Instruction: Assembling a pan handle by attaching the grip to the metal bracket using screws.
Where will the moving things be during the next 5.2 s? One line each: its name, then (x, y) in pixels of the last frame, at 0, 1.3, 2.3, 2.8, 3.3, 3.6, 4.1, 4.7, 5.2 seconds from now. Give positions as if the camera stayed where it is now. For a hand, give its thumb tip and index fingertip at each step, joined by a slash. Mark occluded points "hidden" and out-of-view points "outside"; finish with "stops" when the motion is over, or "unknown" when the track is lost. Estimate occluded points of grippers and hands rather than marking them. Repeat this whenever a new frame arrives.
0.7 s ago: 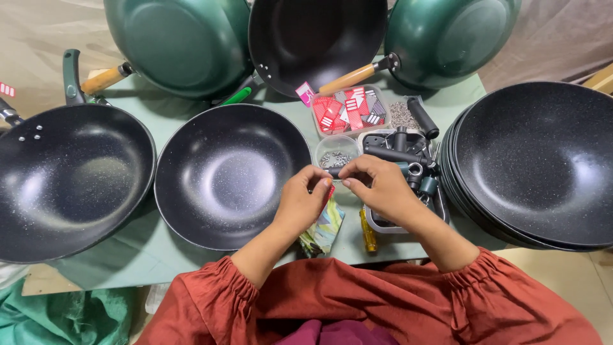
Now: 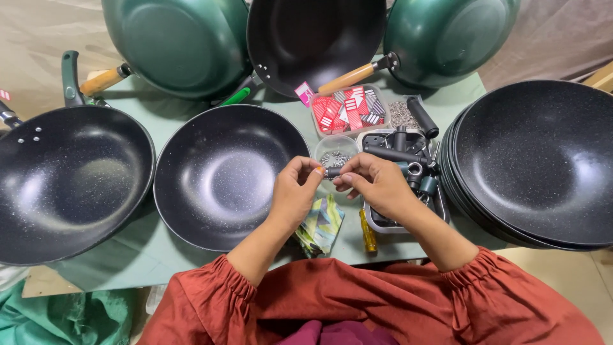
small red and white hang tag with chain: (324, 175) (338, 179) (399, 202) (397, 197) (407, 191) stops
left hand: (322, 170)/(322, 168) (332, 167)/(331, 164) (382, 181)/(386, 177) (404, 169)/(410, 169) (408, 177)/(407, 174) (408, 176)/(406, 176) (415, 166)/(414, 167) (415, 164)/(417, 163) (415, 166)/(418, 164)
right hand: (345, 177)/(339, 175) (346, 173)/(344, 166) (413, 186)/(411, 184) (415, 176)/(412, 175) (411, 178)/(407, 176) (411, 179)/(408, 176) (423, 169)/(428, 165) (422, 167)/(423, 161) (421, 169)/(430, 159)

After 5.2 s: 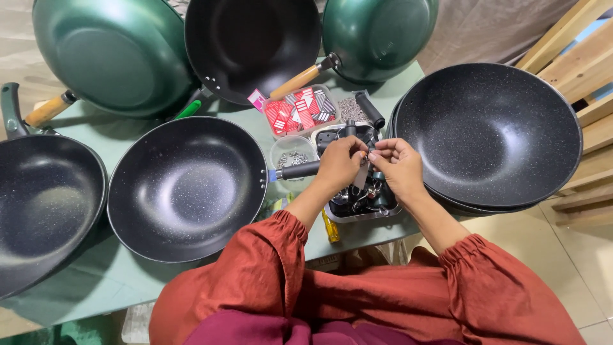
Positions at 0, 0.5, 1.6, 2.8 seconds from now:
right hand: (370, 155)/(377, 145) (368, 158)/(375, 146) (371, 158)/(377, 143) (372, 156)/(366, 155)

